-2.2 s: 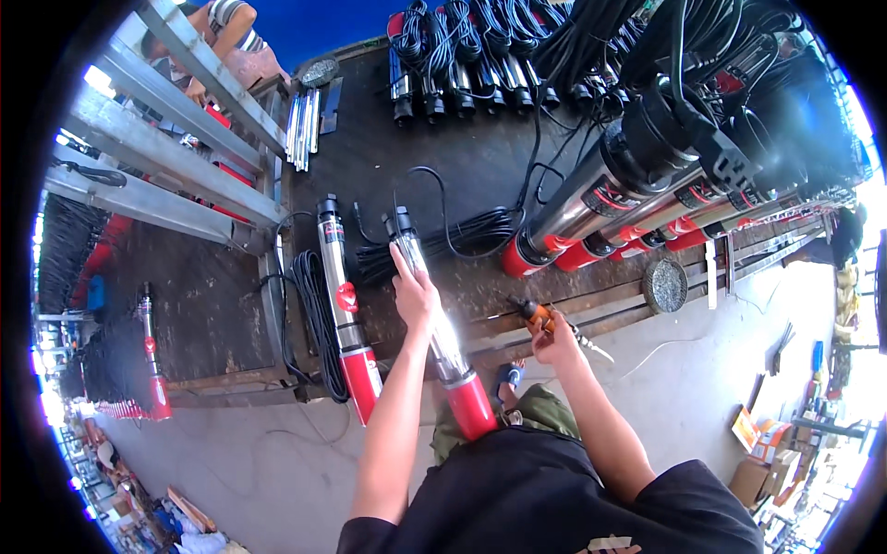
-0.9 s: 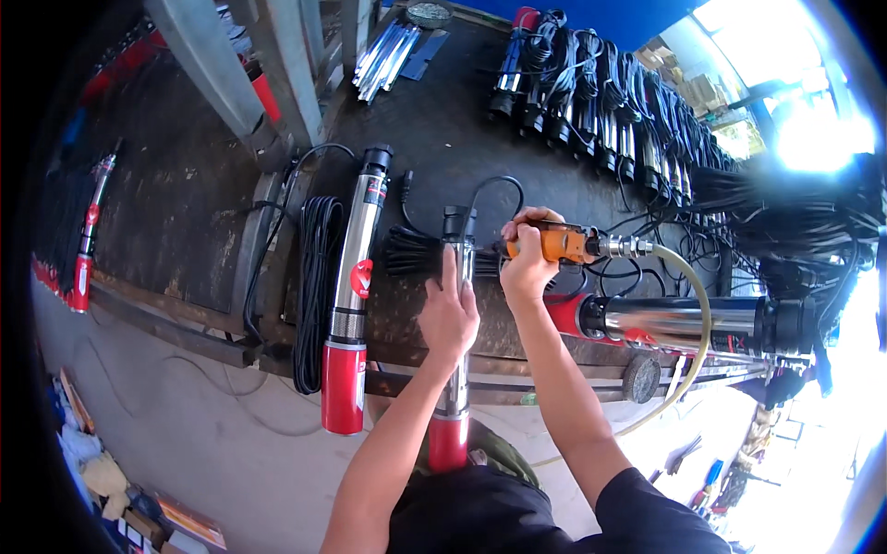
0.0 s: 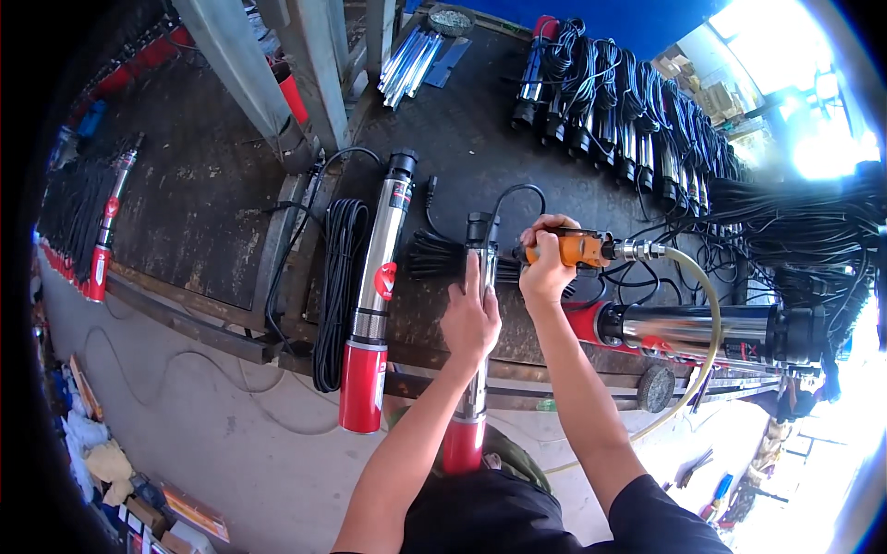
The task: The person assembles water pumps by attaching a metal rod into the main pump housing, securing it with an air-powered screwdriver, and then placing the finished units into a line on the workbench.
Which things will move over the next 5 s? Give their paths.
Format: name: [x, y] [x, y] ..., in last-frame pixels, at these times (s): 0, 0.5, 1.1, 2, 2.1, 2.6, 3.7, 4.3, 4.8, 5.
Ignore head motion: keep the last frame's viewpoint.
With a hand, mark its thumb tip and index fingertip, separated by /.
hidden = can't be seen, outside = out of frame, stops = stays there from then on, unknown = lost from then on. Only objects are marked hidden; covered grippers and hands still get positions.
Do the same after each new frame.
orange air screwdriver: [572, 248] [569, 248] [573, 251] [550, 231] [546, 236] [587, 469] [634, 507] [663, 483] [563, 462] [551, 427]
left hand: [489, 293]/[470, 254] [488, 296]/[470, 254] [499, 293]/[483, 256] [502, 290]/[465, 264] [503, 291]/[467, 265] [566, 377]/[570, 358] [655, 383]/[654, 387] [558, 418]/[567, 420] [484, 402]/[491, 408] [471, 393]/[477, 399]
right hand: [542, 232]/[550, 221] [531, 233]/[537, 227] [536, 235]/[539, 216] [513, 225]/[512, 222] [510, 228]/[510, 224] [577, 450]/[589, 442] [641, 489]/[648, 489] [655, 472]/[663, 459] [537, 442]/[546, 436] [522, 410]/[530, 405]

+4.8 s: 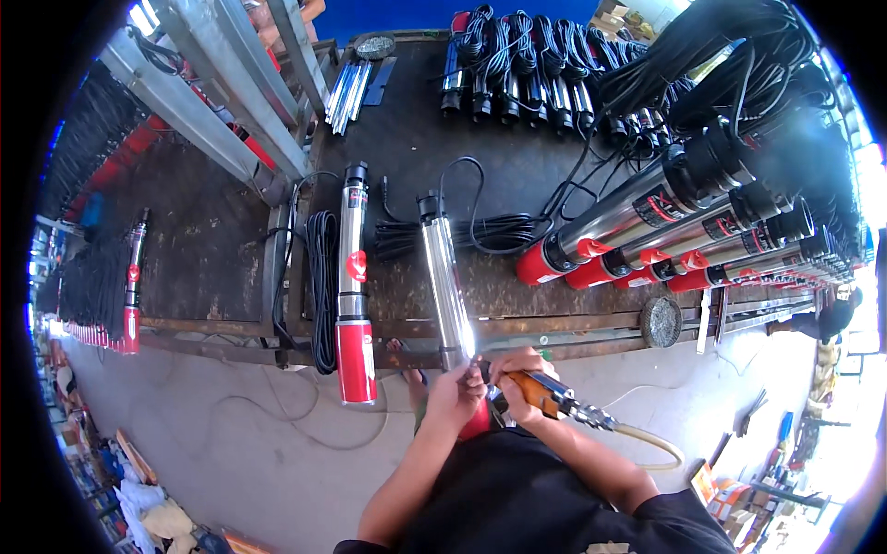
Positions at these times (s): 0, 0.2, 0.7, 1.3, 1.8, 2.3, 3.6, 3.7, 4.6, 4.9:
steel pump with red base: [452, 316] [452, 313] [454, 312] [452, 314] [446, 317] [441, 315] [476, 316] [476, 316] [431, 310] [408, 275]
orange air screwdriver: [538, 393] [527, 365] [526, 358] [511, 346] [557, 374] [525, 350] [581, 393] [581, 392] [591, 346] [593, 332]
coiled black power cable: [464, 234] [464, 234] [464, 234] [464, 234] [464, 234] [464, 234] [464, 234] [464, 234] [490, 236] [476, 169]
left hand: [466, 358]/[475, 362] [456, 354]/[463, 358] [446, 359]/[454, 362] [449, 353]/[458, 360] [457, 362]/[465, 370] [449, 357]/[456, 355] [665, 340]/[661, 356] [624, 347]/[618, 343] [461, 348]/[421, 331] [434, 308]/[400, 291]
right hand: [505, 376]/[511, 367] [494, 352]/[498, 345] [489, 349]/[494, 342] [485, 342]/[485, 330] [529, 364]/[533, 349] [500, 341]/[505, 329] [561, 375]/[558, 369] [575, 375]/[565, 368] [500, 244]/[489, 213] [491, 183]/[499, 171]

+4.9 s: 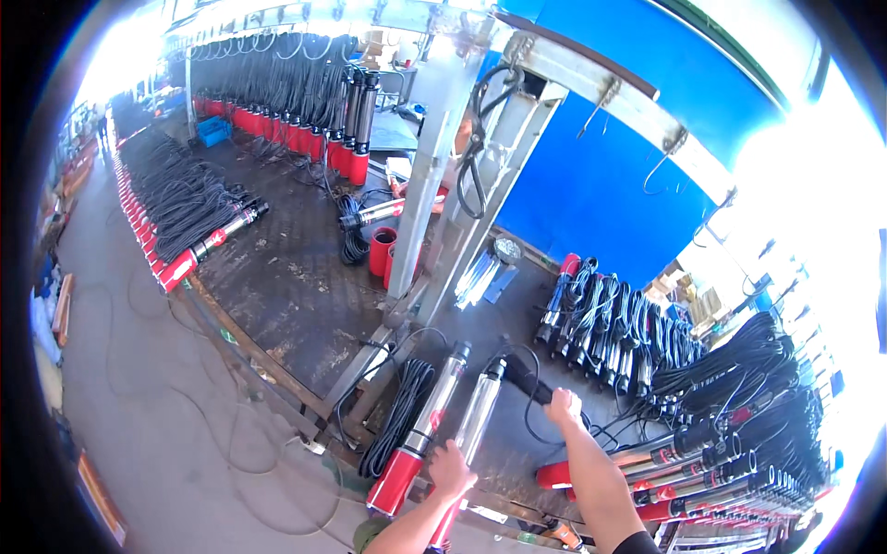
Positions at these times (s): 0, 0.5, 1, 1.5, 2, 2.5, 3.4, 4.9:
steel pump with red base: [631, 460] [631, 460] [631, 460] [631, 460] [653, 450] [609, 505] [565, 508] [485, 489]
coiled black power cable: [541, 392] [578, 381] [454, 415] stops
coiled black power cable: [714, 353] [714, 353] [714, 353] [714, 353] [714, 353] [704, 337] [533, 438] [533, 438]
left hand: [468, 474]/[450, 450] [475, 445]/[465, 435] [391, 426]/[390, 416] [433, 479]/[428, 468] [716, 448]/[727, 415] [628, 518]/[631, 508] outside/[587, 549] [538, 526]/[526, 493]
right hand: [546, 406]/[554, 399] [577, 378]/[564, 388] [442, 443]/[468, 429] [549, 526]/[566, 517] [563, 527]/[571, 516] [660, 382]/[698, 390] [574, 515]/[563, 526] [510, 474]/[486, 471]

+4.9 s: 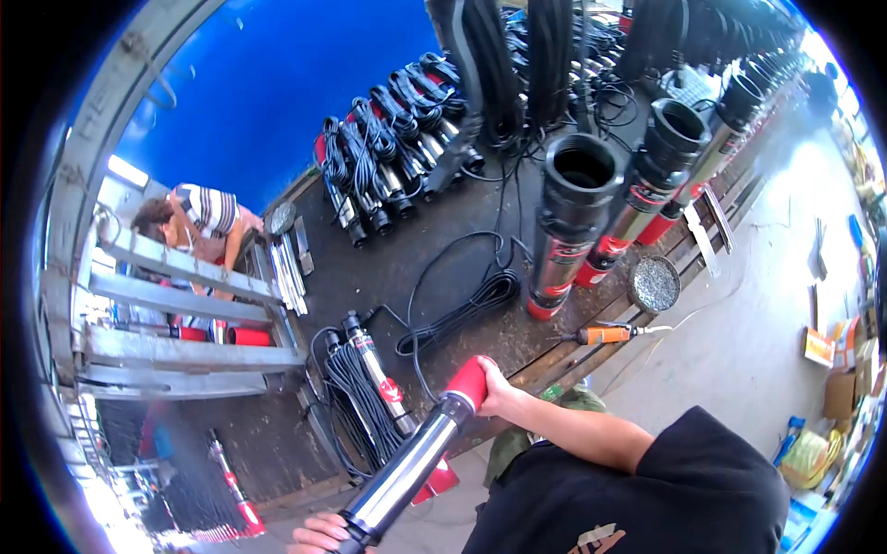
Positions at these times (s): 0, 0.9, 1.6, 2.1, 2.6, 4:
steel pump with red base: [416, 457] [566, 468] [547, 463] [531, 466] [547, 489] [550, 484]
thin shiny metal strip: hidden hidden [712, 226] [709, 241] [499, 341] hidden
left hand: outside/[318, 549] outside [519, 527]/[521, 512] [467, 418]/[473, 418] [534, 376]/[525, 347] [527, 453]/[505, 430]
right hand: [475, 360]/[461, 377] [691, 275]/[696, 275] [707, 266]/[717, 265] [722, 282]/[725, 279] [544, 385]/[544, 378] [567, 432]/[535, 420]

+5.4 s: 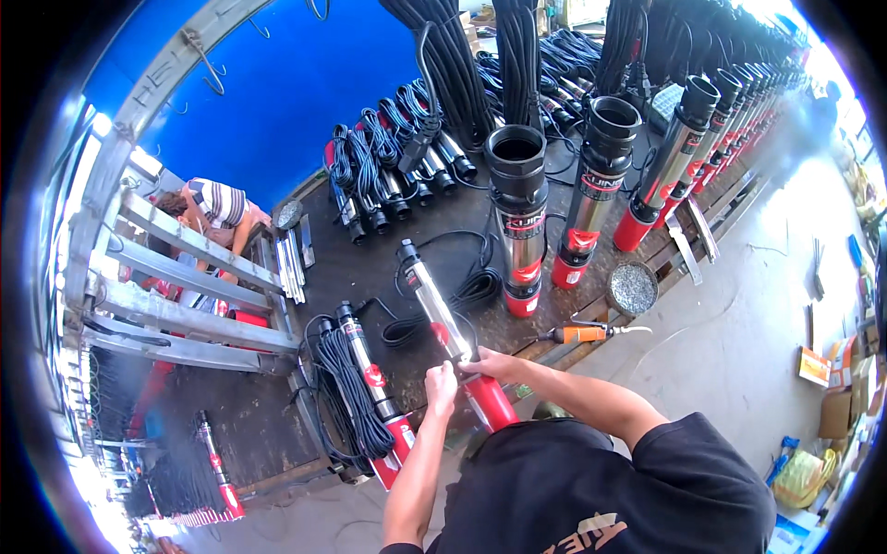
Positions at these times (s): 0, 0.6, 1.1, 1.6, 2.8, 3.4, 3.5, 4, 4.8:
orange air screwdriver: [582, 332] [582, 332] [582, 332] [582, 332] [582, 332] [582, 332] [582, 332] [582, 332] [556, 331]
left hand: [446, 362]/[452, 373] [463, 360]/[455, 371] [464, 370]/[452, 365] [494, 374]/[449, 366] [471, 366]/[460, 357] [482, 365]/[463, 359] [484, 365]/[466, 358] stops
right hand: [456, 367]/[463, 364] [462, 375]/[473, 366] [461, 364]/[478, 343] [460, 366]/[480, 342] [568, 304]/[574, 304] [588, 316]/[583, 317] [536, 343]/[532, 340] [484, 351]/[486, 347] [568, 320]/[548, 329]

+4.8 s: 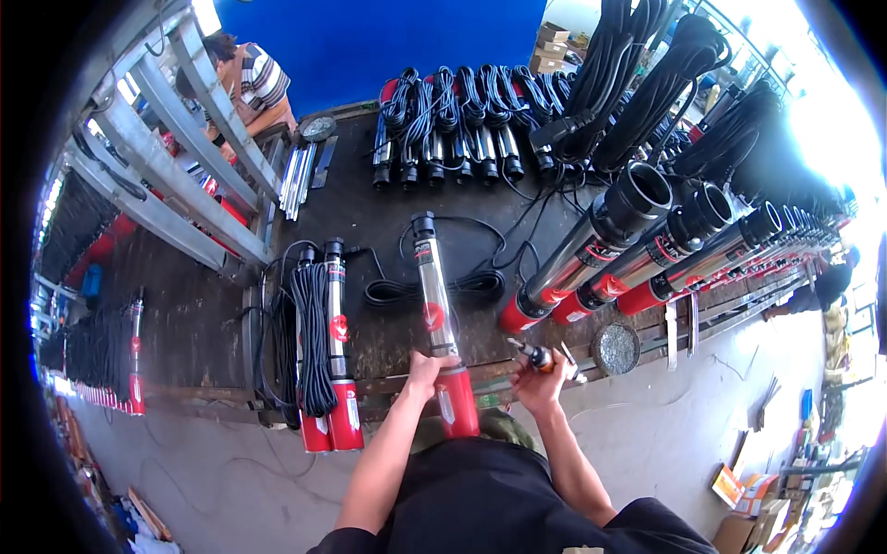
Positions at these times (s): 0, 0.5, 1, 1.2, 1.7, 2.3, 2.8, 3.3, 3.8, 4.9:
orange air screwdriver: [541, 359] [511, 360] [513, 342] [514, 340] [511, 337] [506, 340] [500, 344] [558, 387] [592, 451] [642, 426]
left hand: [457, 361]/[446, 348] [456, 362]/[446, 347] [459, 361]/[448, 344] [460, 361]/[446, 346] [458, 362]/[448, 344] [458, 359]/[445, 346] [456, 359]/[434, 351] [468, 351]/[449, 337] [598, 343]/[596, 342] [527, 353]/[530, 364]
right hand: [556, 353]/[534, 354] [488, 342]/[495, 326] [490, 336]/[496, 324] [491, 332]/[497, 323] [489, 330]/[496, 321] [481, 334]/[489, 325] [476, 337]/[482, 331] [526, 369]/[531, 365] [570, 428]/[576, 425] [606, 407]/[618, 398]

